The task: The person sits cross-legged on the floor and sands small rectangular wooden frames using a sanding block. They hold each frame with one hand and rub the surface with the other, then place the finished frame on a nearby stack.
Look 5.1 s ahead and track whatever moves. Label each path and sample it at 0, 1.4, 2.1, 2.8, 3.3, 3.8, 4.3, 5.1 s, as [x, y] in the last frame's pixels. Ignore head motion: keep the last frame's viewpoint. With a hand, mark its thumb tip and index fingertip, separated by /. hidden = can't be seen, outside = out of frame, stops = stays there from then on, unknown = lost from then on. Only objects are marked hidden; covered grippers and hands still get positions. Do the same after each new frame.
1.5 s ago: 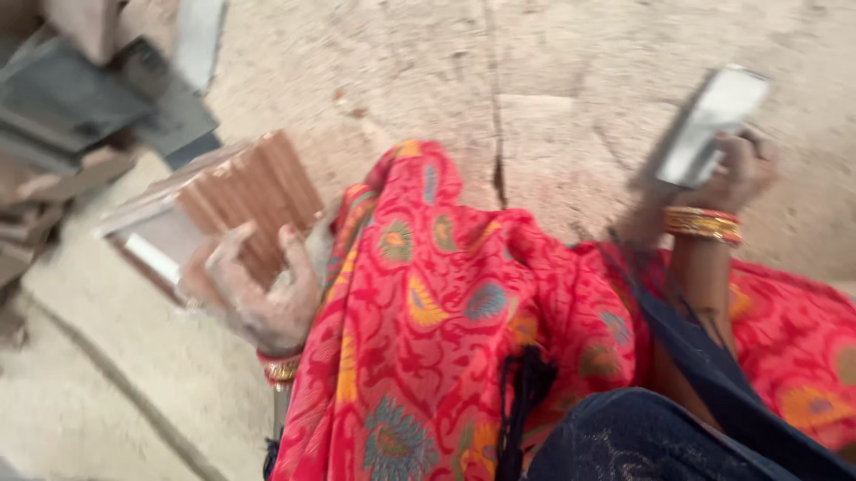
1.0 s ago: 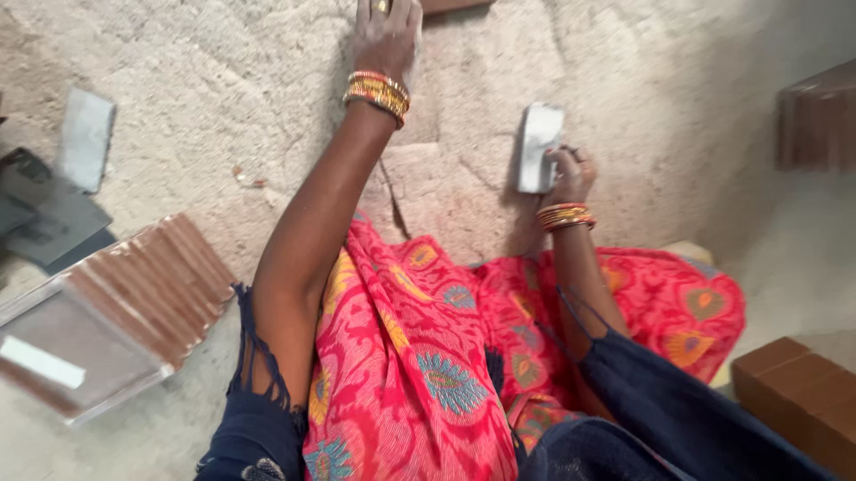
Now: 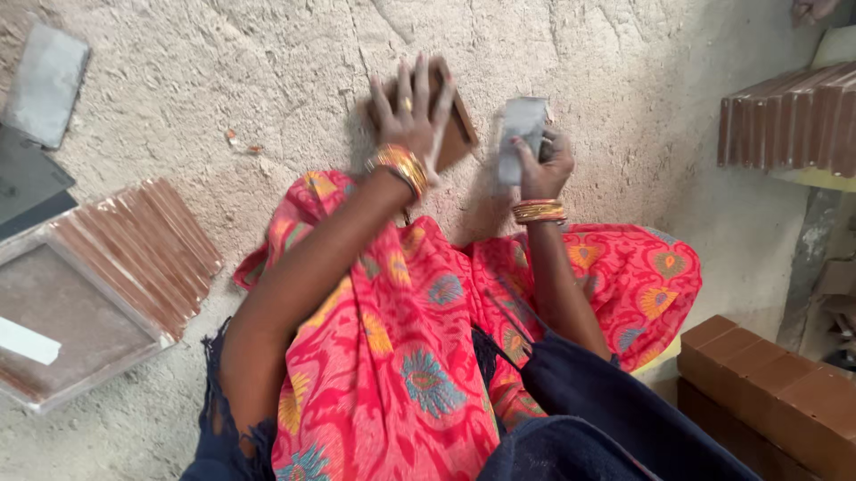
small brown wooden frame: [425, 118] [392, 93] [392, 93] [396, 97] [393, 94] [390, 96] [386, 94] [396, 87]
pale grey sanding block: [522, 140] [444, 56] [446, 78] [458, 85] [450, 80] [449, 96] [454, 159] [457, 162]
left hand: [439, 188]/[441, 81] [404, 168]/[388, 39] [407, 163]/[384, 34] [411, 165]/[389, 39] [412, 161]/[387, 40] [408, 163]/[386, 40] [409, 166]/[388, 37] [425, 139]/[395, 31]
right hand: [522, 139]/[535, 131] [440, 82]/[431, 41] [434, 108]/[426, 64] [446, 101]/[437, 58] [444, 105]/[429, 53] [443, 99]/[429, 50] [441, 177]/[440, 139] [446, 170]/[442, 133]

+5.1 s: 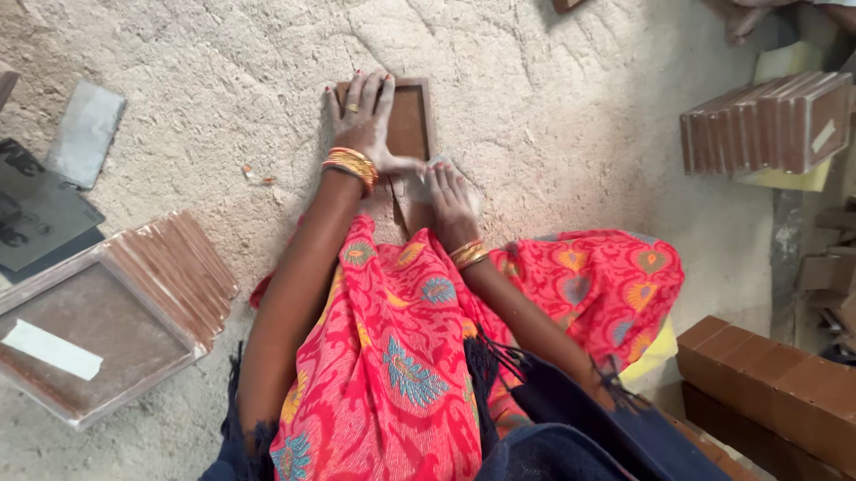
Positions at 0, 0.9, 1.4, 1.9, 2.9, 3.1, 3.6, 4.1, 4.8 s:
pale grey sanding block: [448, 187] [433, 178] [442, 179] [444, 147] [439, 103] [439, 123] [407, 103] [438, 155] [453, 135]
left hand: [417, 168]/[385, 76] [346, 101]/[326, 75] [346, 103]/[324, 73] [346, 96]/[324, 66] [349, 96]/[325, 68] [348, 99]/[326, 69] [347, 100]/[324, 70] [348, 101]/[333, 66] [378, 86]/[341, 80]
right hand: [438, 196]/[432, 162] [423, 196]/[418, 161] [432, 183]/[426, 154] [436, 151]/[425, 122] [435, 103]/[415, 66] [437, 134]/[416, 97] [402, 106]/[388, 54] [428, 167]/[423, 129] [454, 142]/[434, 106]

